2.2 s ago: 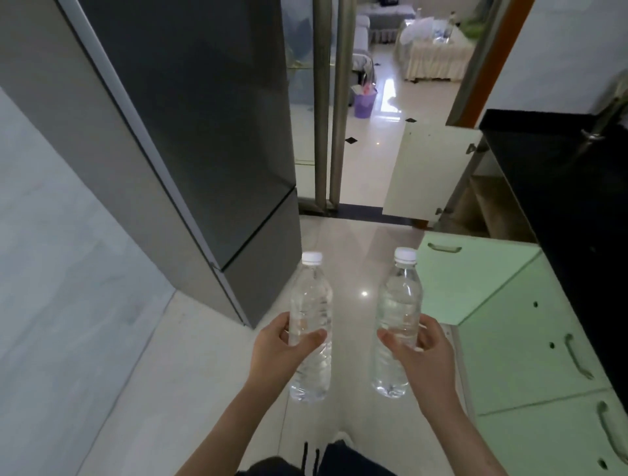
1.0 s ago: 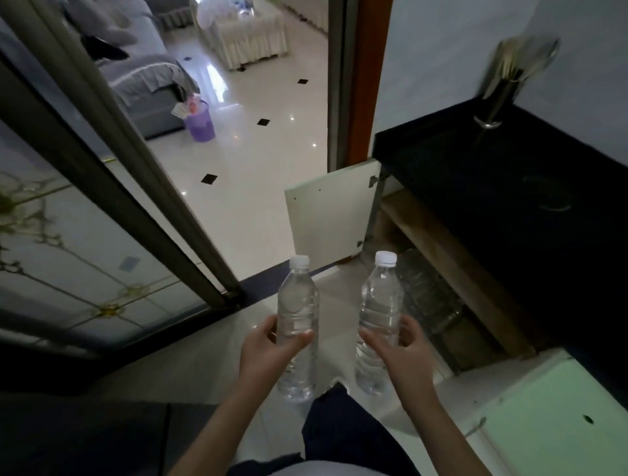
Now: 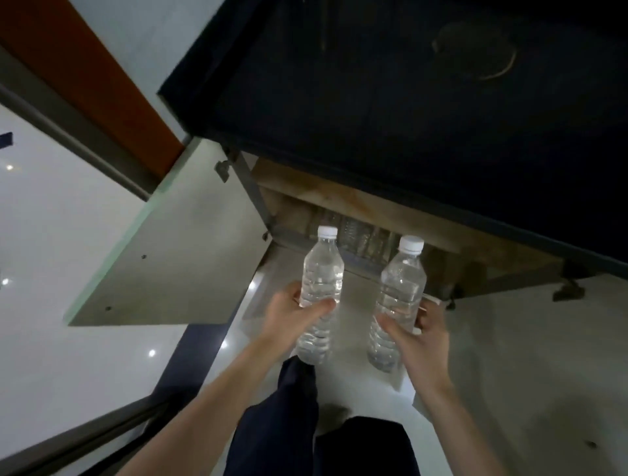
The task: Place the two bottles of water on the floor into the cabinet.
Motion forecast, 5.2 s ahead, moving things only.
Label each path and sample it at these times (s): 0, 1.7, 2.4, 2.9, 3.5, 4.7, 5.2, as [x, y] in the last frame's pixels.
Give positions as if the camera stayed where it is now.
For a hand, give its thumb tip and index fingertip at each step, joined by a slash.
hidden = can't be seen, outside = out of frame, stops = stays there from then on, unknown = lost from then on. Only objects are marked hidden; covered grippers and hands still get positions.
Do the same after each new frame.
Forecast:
clear water bottle with white cap: [320, 296] [379, 239] [377, 235] [376, 237] stops
clear water bottle with white cap: [396, 305] [400, 279] [401, 272] [405, 258] [395, 251] [394, 241] [394, 242]
left hand: [332, 305]/[323, 296] [387, 237]/[378, 241] [383, 235]/[379, 235] [382, 238]/[379, 228] [361, 243]/[359, 232] [376, 255]/[378, 236] [387, 261]/[391, 243]
right hand: [378, 318]/[400, 300] [389, 280]/[401, 276] [392, 272]/[402, 268] [395, 256]/[405, 252] [385, 246]/[391, 248] [390, 241]/[394, 241] [401, 270]/[410, 262]

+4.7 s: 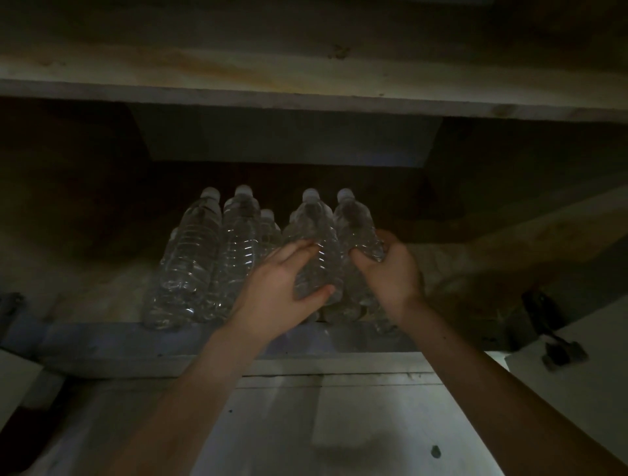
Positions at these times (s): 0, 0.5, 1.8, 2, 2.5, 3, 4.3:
left hand: [332, 286]/[318, 245] [366, 292]/[354, 250] [356, 291]/[353, 246] [357, 292]/[353, 245] [344, 299]/[337, 249] [330, 296]/[324, 251] [278, 295]/[270, 253]
right hand: [350, 249]/[358, 241] [403, 307]/[416, 275] [373, 315]/[385, 273] [371, 316]/[385, 271] [353, 308]/[373, 248] [338, 315]/[379, 252] [305, 311]/[324, 253]

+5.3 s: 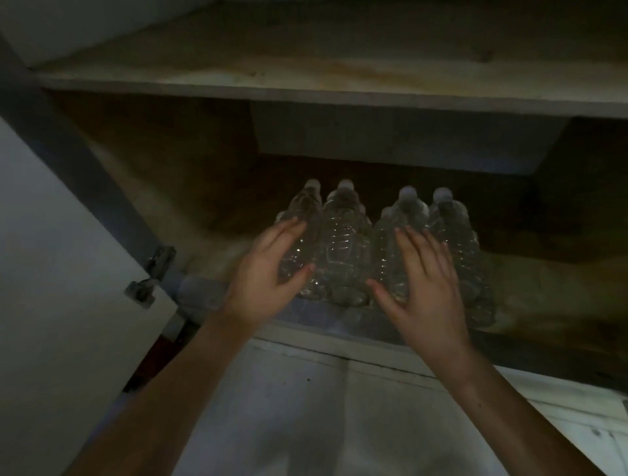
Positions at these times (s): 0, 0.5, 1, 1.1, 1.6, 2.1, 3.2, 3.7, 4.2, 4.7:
left hand: [311, 263]/[303, 221] [293, 259]/[282, 231] [272, 294]/[265, 255] [268, 293]/[263, 257] [265, 285]/[265, 255] [276, 283]/[269, 252] [300, 289]/[264, 254] [299, 288]/[262, 252] [306, 284]/[264, 244] [342, 282]/[329, 242]
right hand: [369, 276]/[397, 227] [327, 251]/[347, 219] [288, 268]/[297, 225] [292, 270]/[299, 225] [290, 265]/[293, 235] [291, 265]/[293, 235] [332, 271]/[337, 228] [331, 272]/[336, 229] [360, 264]/[364, 231] [385, 292]/[397, 247]

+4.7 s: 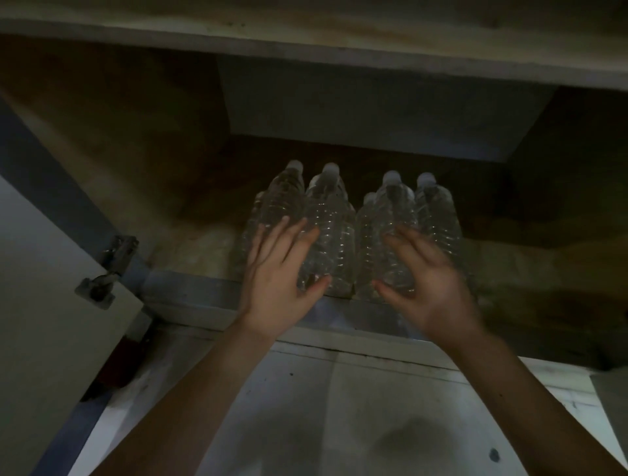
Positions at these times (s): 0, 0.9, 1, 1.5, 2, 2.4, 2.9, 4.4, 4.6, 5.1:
clear water bottle with white cap: [395, 234] [386, 228] [387, 230] [369, 226] [360, 227] stops
clear water bottle with white cap: [439, 232] [439, 232] [439, 232] [439, 232] [433, 228] [437, 233] [402, 232] [408, 231] stops
left hand: [328, 272]/[313, 229] [325, 262]/[316, 230] [326, 262]/[317, 231] [319, 251]/[314, 224] [323, 248]/[316, 218] [349, 255]/[338, 225] [349, 263]/[335, 232] [344, 266]/[339, 232] [343, 268]/[339, 233] [335, 397]/[326, 354]
right hand: [374, 281]/[385, 234] [362, 253]/[391, 225] [364, 253]/[390, 220] [362, 239]/[371, 218] [387, 227]/[407, 200] [419, 244]/[436, 225] [401, 246]/[409, 232] [368, 270]/[383, 228] [368, 272]/[384, 234] [428, 386]/[435, 345]

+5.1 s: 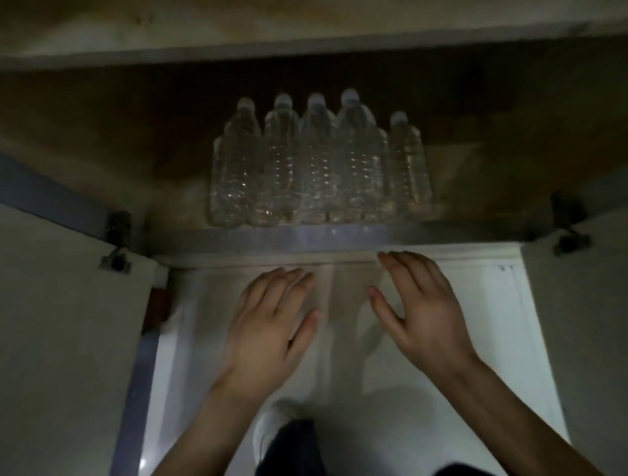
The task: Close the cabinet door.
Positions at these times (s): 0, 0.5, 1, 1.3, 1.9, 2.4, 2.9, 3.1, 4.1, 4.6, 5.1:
light green cabinet door: [584, 334] [584, 334] [584, 334] [584, 334] hidden hidden outside outside outside stops

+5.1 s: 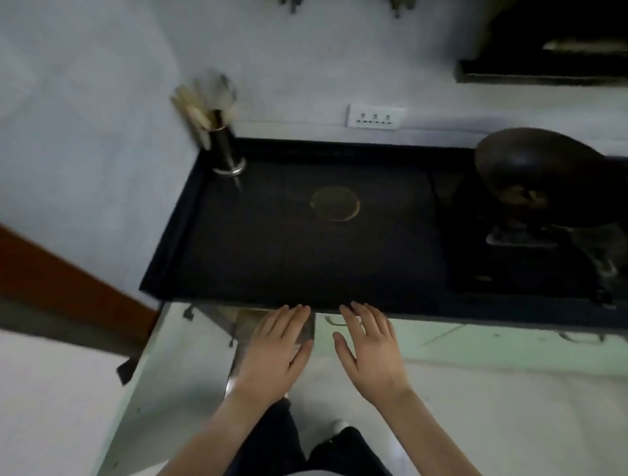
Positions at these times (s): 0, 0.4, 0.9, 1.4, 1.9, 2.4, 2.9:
light green cabinet door: [172, 388] [172, 388] [163, 378] [181, 380] [239, 353] [260, 329] [256, 319]
left hand: [308, 339]/[305, 313] [189, 374]/[176, 351] [135, 391]/[111, 388] [151, 406]/[143, 393] [245, 366]/[226, 352] [267, 331]/[243, 328] [274, 314]/[250, 311]
right hand: [339, 327]/[342, 314] [237, 339]/[242, 319] [207, 326]/[203, 309] [233, 301]/[222, 291] [266, 303]/[249, 295] stops

